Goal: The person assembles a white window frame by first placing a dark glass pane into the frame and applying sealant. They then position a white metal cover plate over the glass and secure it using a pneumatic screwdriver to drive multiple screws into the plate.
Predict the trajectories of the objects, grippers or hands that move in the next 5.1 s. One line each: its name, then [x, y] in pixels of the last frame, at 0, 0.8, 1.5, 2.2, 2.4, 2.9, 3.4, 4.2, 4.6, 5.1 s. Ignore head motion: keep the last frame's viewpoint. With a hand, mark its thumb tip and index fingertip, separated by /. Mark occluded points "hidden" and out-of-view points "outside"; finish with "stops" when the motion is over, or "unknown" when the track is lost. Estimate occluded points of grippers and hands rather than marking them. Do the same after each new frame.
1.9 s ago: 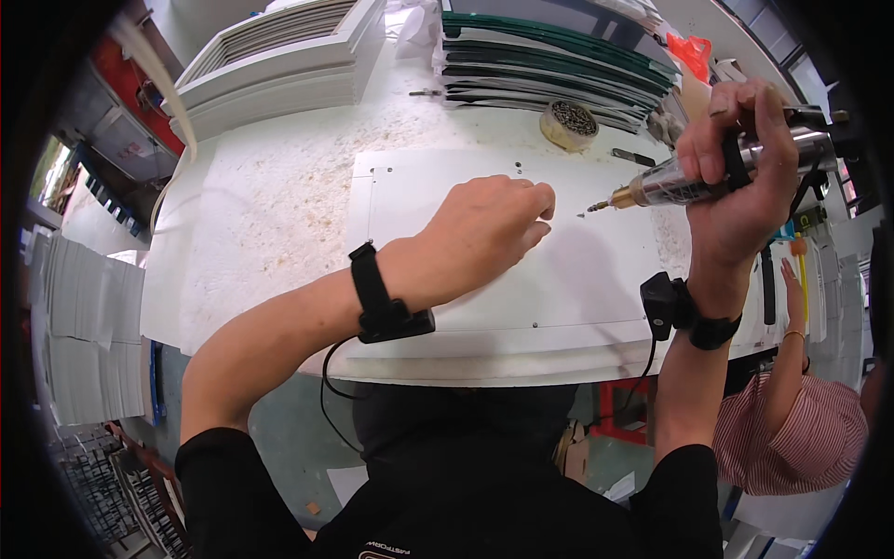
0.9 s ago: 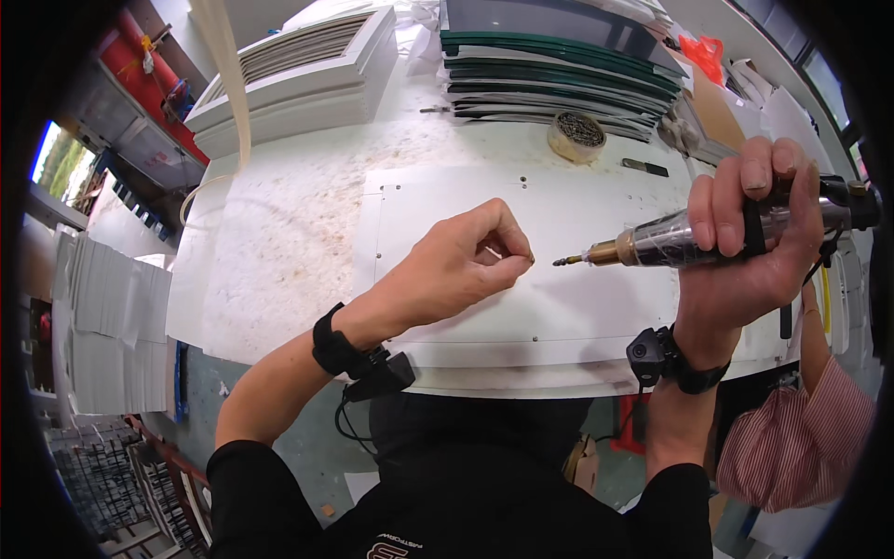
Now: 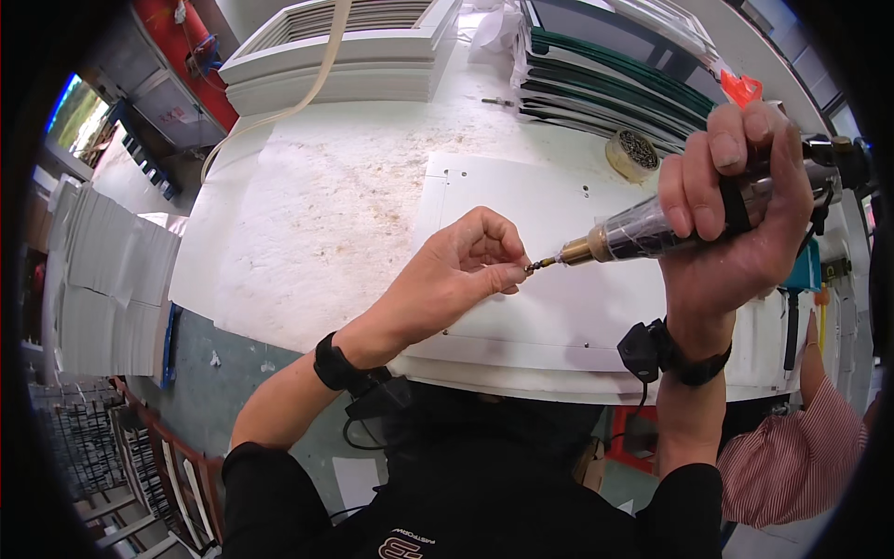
pneumatic screwdriver: [691, 217] [475, 65] [451, 72] [804, 306] [803, 334] [801, 342] [799, 338] [799, 348] [795, 345] [805, 320]
small metal screw: [529, 270] [429, 173] [417, 179] hidden hidden hidden hidden hidden hidden hidden
handful of small screws: hidden hidden hidden hidden hidden hidden [649, 234] [678, 243] stops
small metal screw: hidden hidden hidden hidden hidden hidden hidden [651, 325] [650, 328] [694, 330]
left hand: [521, 268]/[512, 253] [430, 183]/[442, 171] [412, 174]/[430, 155] [631, 141]/[632, 130] [623, 150]/[625, 141] [634, 149]/[629, 142] [630, 218]/[626, 212] [667, 324]/[665, 311] [668, 330]/[668, 313] [679, 326]/[681, 319]
right hand: [795, 142]/[746, 131] [443, 3]/[447, 47] [398, 55]/[410, 72] [819, 274]/[802, 275] [817, 308]/[803, 306] [811, 315]/[796, 315] [806, 312]/[791, 311] [831, 341]/[821, 325] [830, 336]/[818, 324] [811, 294]/[793, 293]

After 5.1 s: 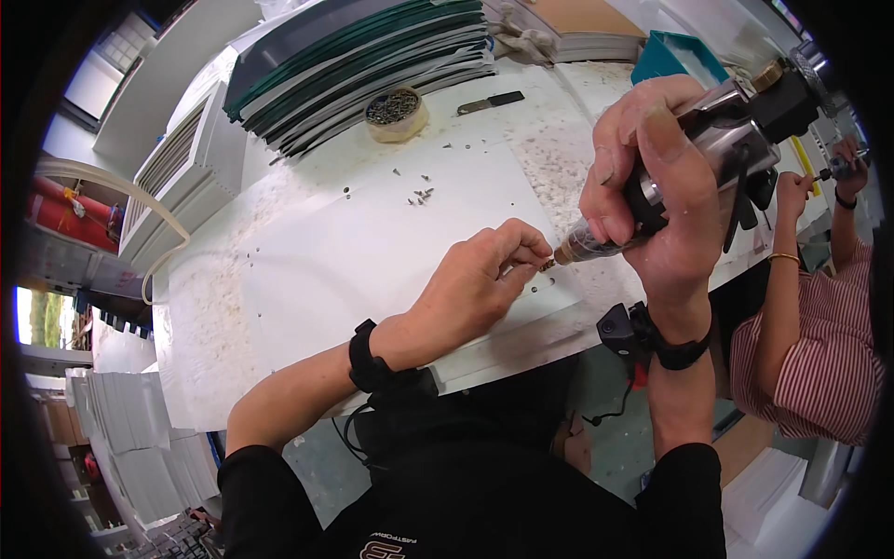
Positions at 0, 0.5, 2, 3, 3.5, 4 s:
pneumatic screwdriver: [684, 165] [680, 169] [718, 180] [658, 158] [603, 71] [589, 70]
small metal screw: hidden hidden hidden [492, 248] [509, 197] [509, 197]
left hand: [535, 266]/[538, 255] [531, 267]/[540, 253] [437, 213]/[430, 214] [478, 245]/[479, 233] [504, 204]/[506, 191] [500, 200]/[507, 186]
right hand: [653, 105]/[626, 131] [624, 129]/[612, 150] [742, 120]/[697, 117] [719, 82]/[665, 72] [559, 22]/[552, 45] [533, 32]/[532, 57]

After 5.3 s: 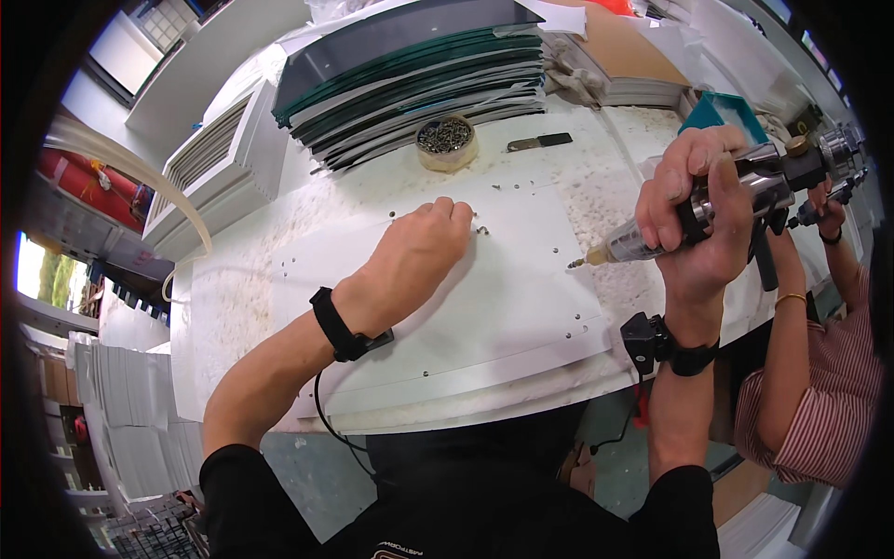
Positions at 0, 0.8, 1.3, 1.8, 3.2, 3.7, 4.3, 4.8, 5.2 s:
pneumatic screwdriver: [719, 207] [690, 216] [676, 216] [674, 218] [590, 75] [558, 73] [569, 81] [582, 76] [571, 81]
small metal screw: hidden [506, 281] [508, 282] hidden [535, 197] stops
left hand: [455, 235]/[449, 231] [491, 276]/[487, 273] [492, 276]/[489, 271] unknown
right hand: [728, 160]/[697, 160] [754, 153]/[708, 150] [741, 150]/[694, 149] [739, 150]/[689, 150] [543, 41]/[547, 76] [506, 62]/[527, 97] [522, 87]/[542, 92] [537, 88]/[555, 99] [533, 99]/[553, 97]

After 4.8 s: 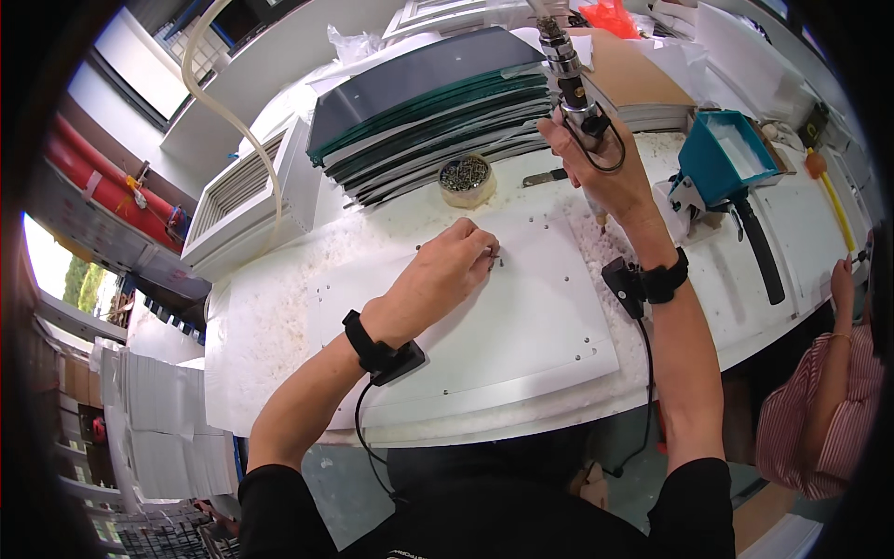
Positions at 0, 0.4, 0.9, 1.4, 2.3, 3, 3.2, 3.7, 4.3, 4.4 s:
pneumatic screwdriver: [578, 112] [569, 118] [567, 115] [579, 117] [579, 118] [575, 118] [580, 118] [564, 119] [299, 243] [299, 240]
left hand: [487, 259]/[492, 248] [485, 263]/[488, 255] [454, 184]/[449, 176] [460, 242]/[462, 233] [489, 276]/[499, 259] [489, 271]/[486, 260] [473, 235]/[473, 224] [336, 282]/[333, 273] [302, 403]/[294, 400] [302, 404]/[294, 400]
right hand: [538, 127]/[557, 135] [534, 138]/[554, 134] [536, 138]/[553, 127] [541, 135]/[557, 131] [543, 135]/[559, 128] [541, 135]/[560, 129] [545, 134]/[564, 129] [537, 150]/[552, 142] [304, 258]/[305, 236] [303, 260]/[304, 237]

